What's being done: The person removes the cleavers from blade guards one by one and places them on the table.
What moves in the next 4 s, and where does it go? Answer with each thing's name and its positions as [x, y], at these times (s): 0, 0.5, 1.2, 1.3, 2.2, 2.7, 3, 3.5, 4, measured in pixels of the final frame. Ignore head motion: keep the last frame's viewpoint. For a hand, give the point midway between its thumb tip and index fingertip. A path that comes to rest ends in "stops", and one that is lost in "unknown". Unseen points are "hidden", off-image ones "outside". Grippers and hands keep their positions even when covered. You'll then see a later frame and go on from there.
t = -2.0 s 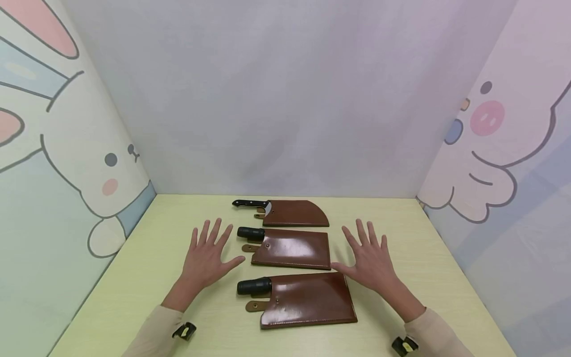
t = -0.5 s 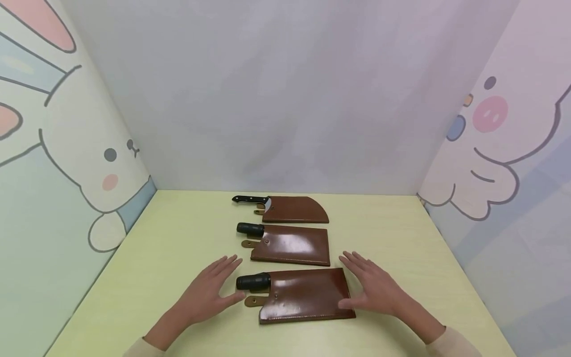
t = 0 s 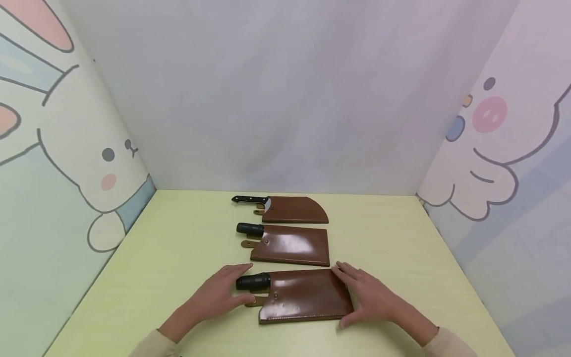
left hand: [252, 285] [257, 288] [255, 286] [254, 286] [250, 277] [248, 277] [245, 277] [242, 276] [236, 274]

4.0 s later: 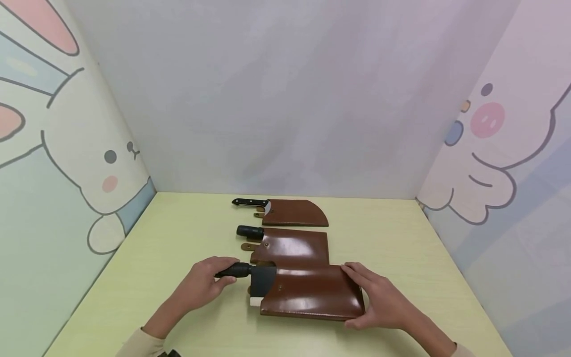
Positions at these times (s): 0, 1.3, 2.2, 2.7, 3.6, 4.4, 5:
black cleaver with black handle: [254, 276] [248, 281] [242, 281] [234, 285] [230, 294] stops
rectangular brown leather blade guard: [311, 292] [325, 290] [335, 292] [344, 295] [348, 304] stops
left hand: [236, 276] [219, 275] [205, 274] [195, 277] [194, 287] [200, 282] [229, 247]
right hand: [344, 299] [357, 297] [368, 300] [377, 304] [381, 311] [377, 312] [350, 269]

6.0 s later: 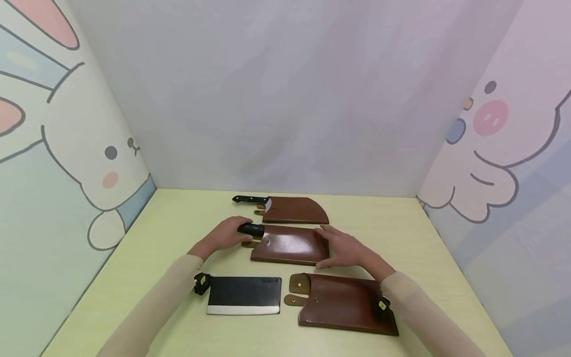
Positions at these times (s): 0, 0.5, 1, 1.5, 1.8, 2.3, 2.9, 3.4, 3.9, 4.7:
rectangular brown leather blade guard: [292, 245] [292, 245] [291, 245] [292, 240] [294, 239] [296, 240] [300, 241] [304, 241] [307, 241] [312, 241]
left hand: [250, 232] [251, 232] [250, 232] [250, 228] [251, 226] [250, 226] [240, 225] [234, 225] [224, 224] [216, 225]
right hand: [316, 250] [313, 252] [313, 251] [316, 245] [320, 243] [323, 242] [328, 244] [332, 245] [335, 245] [339, 245]

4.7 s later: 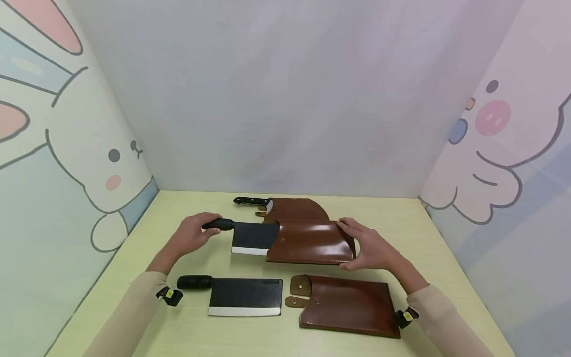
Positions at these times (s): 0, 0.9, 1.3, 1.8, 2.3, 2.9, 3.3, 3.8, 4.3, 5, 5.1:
black cleaver with black handle: [246, 235] [245, 235] [241, 234] [237, 240] [238, 246] stops
rectangular brown leather blade guard: [312, 242] [320, 243] [327, 241] [336, 244] [339, 247] [336, 253] stops
left hand: [217, 226] [209, 226] [203, 225] [199, 231] [203, 237] [204, 240] [205, 241] [220, 220] [233, 203] [239, 203] [239, 204]
right hand: [340, 246] [348, 247] [356, 248] [365, 250] [367, 252] [362, 257] [363, 257] [349, 228] [324, 217] [313, 217] [312, 218]

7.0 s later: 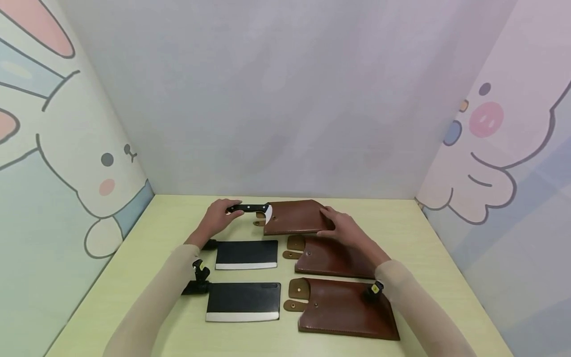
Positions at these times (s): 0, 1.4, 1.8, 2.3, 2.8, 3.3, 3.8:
curved brown leather blade guard: hidden [301, 222] [303, 221] [307, 222] [310, 221] [314, 219] [318, 220]

